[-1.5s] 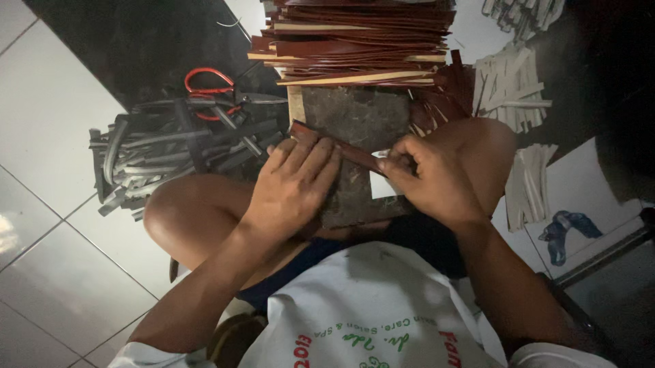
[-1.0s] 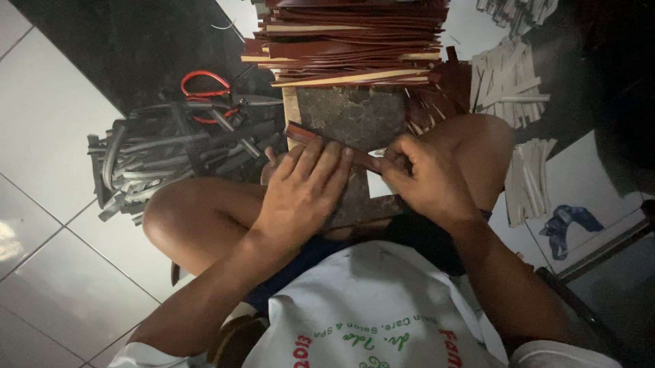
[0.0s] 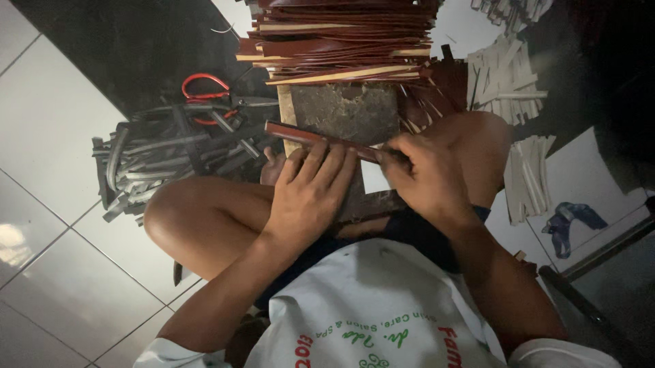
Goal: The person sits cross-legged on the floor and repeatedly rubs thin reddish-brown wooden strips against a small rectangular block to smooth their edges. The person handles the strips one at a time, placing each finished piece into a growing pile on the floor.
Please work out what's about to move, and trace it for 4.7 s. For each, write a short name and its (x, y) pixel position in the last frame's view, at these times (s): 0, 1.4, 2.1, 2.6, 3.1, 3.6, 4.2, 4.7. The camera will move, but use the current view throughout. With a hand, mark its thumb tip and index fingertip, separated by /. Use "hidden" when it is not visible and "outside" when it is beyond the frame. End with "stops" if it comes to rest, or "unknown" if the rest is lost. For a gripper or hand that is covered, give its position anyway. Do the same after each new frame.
reddish-brown strip: (338, 146) (336, 146) (338, 147) (344, 155) (379, 188) outside hidden hidden
left hand: (340, 181)/(349, 149) (371, 190)/(381, 152) (366, 184)/(377, 157) (374, 189)/(373, 190) (336, 139)/(338, 146) (317, 123)/(331, 103) (299, 156)/(304, 145) (299, 160)/(305, 151)
right hand: (382, 159)/(389, 150) (401, 166)/(401, 151) (399, 170)/(404, 146) (399, 204)/(390, 203) (420, 243)/(414, 246) (485, 111)/(482, 107) outside (378, 4)/outside

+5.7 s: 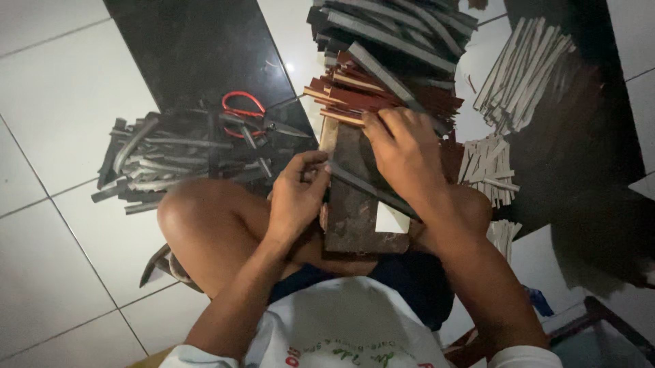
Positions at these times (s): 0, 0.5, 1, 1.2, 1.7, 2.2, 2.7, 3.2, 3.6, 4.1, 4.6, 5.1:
reddish-brown strip: hidden (392, 182) (372, 192) (372, 192) (375, 191) (378, 194) (379, 194) (376, 190) (369, 185) stops
left hand: (327, 167)/(322, 155) (332, 176)/(333, 163) (330, 174)/(335, 163) (334, 175)/(334, 163) (341, 169)/(337, 163) (336, 181)/(348, 176) (344, 204)/(355, 180) (342, 202)/(355, 175) (342, 203)/(355, 175) (343, 202)/(360, 176) (354, 209)/(372, 185) (362, 213)/(380, 184)
right hand: (369, 131)/(367, 114) (405, 190)/(402, 176) (378, 195)/(374, 190) (376, 192)/(373, 190) (380, 194)/(379, 191) (384, 199)/(392, 193) (383, 195)/(394, 193) (377, 195)/(390, 187) (379, 192)/(388, 185) (394, 198)/(399, 195) (394, 197)/(400, 196) (406, 201)/(409, 198)

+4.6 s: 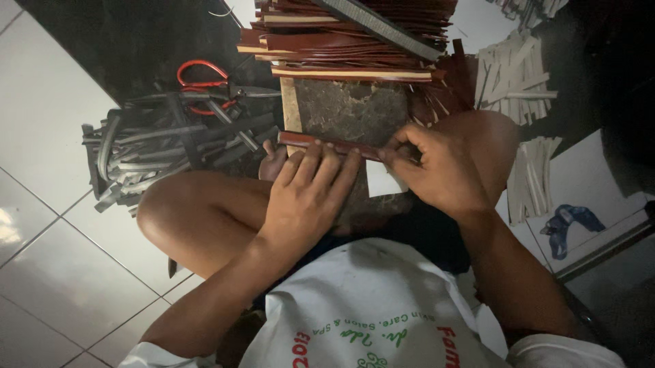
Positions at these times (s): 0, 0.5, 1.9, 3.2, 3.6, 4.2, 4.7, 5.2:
reddish-brown strip: (348, 148) (348, 149) (338, 147) (335, 147) (336, 148) (338, 149) (335, 149) (356, 145)
left hand: (337, 183)/(351, 150) (346, 185)/(360, 147) (345, 182)/(362, 146) (372, 188)/(391, 150) (379, 190)/(393, 154) (377, 191)/(395, 155) (371, 184)/(386, 155) (390, 211)/(388, 190)
right hand: (383, 156)/(392, 152) (400, 156)/(405, 151) (409, 154)/(411, 149) (400, 152)/(415, 148) (408, 157)/(406, 147) (408, 174)/(405, 152) (406, 158)/(427, 127) (404, 183)/(411, 165)

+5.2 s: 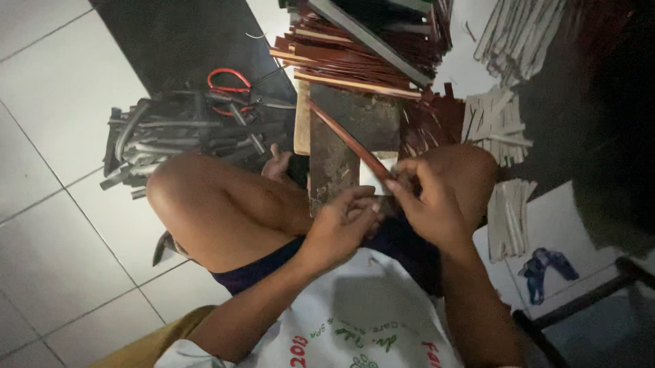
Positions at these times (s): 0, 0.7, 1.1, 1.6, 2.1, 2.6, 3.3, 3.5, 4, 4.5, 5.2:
reddish-brown strip: (353, 145) (374, 199) (432, 120) (451, 7) hidden hidden hidden hidden hidden hidden hidden
dark gray strip: (370, 41) (370, 41) (370, 41) (370, 41) (359, 46) (345, 152) hidden hidden hidden hidden hidden
left hand: (376, 205)/(377, 191) (346, 134)/(351, 150) (355, 128)/(351, 84) (293, 141)/(299, 131) (301, 140)/(302, 127) (298, 140)/(292, 124) (298, 145)/(297, 136) (303, 147)/(303, 138) (311, 144)/(305, 139) (309, 141)/(305, 131) (316, 170)/(327, 156)
right hand: (391, 185)/(399, 172) (409, 255)/(407, 257) (451, 192)/(450, 185) (446, 53)/(458, 39) (378, 83)/(388, 57) (357, 97)/(349, 77) (352, 149)/(353, 147) (354, 150)/(356, 149) (351, 151)/(353, 148) (357, 150)/(370, 148) (361, 153)/(375, 152)

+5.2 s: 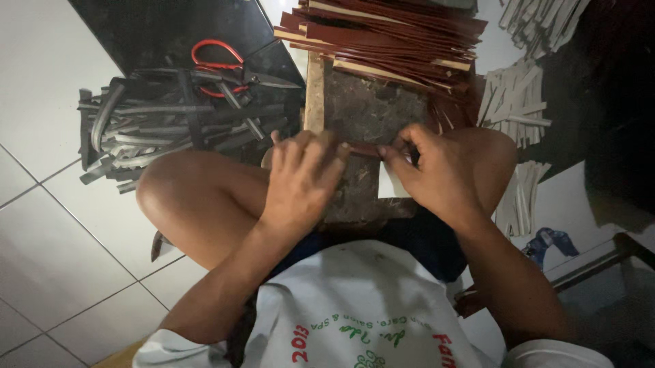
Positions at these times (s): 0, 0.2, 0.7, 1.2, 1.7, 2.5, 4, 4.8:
reddish-brown strip: (377, 151) (376, 150) (385, 153) (384, 153) (360, 149) (359, 149) (359, 149) (386, 155)
left hand: (331, 172)/(343, 156) (342, 180)/(351, 151) (352, 182)/(361, 147) (360, 181)/(373, 149) (352, 184)/(361, 149) (370, 181)/(380, 148) (391, 185)/(410, 158) (331, 171)/(338, 150)
right hand: (382, 152)/(397, 149) (381, 151)/(399, 147) (404, 156)/(414, 153) (404, 156)/(415, 152) (388, 155)/(399, 148) (418, 158)/(419, 151) (430, 152)/(419, 150) (432, 166)/(429, 156)

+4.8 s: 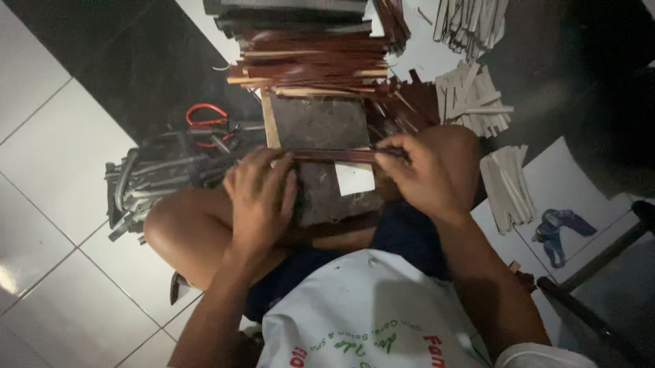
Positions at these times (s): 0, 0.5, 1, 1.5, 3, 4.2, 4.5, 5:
reddish-brown strip: (336, 155) outside hidden hidden hidden hidden hidden hidden
dark gray strip: hidden hidden outside (280, 49) hidden hidden hidden hidden
left hand: (290, 176)/(289, 156) (281, 166)/(280, 149) (268, 158)/(266, 141) (262, 154)/(252, 135) (269, 147)/(271, 135) (283, 135)/(277, 137) (283, 135)/(278, 135) (279, 134)/(273, 127)
right hand: (382, 158)/(380, 152) (451, 8)/(445, 13) (340, 9)/outside (336, 69)/(338, 59) (317, 141)/(320, 138) (317, 140)/(320, 137) (320, 140)/(333, 130) (322, 143)/(337, 135)

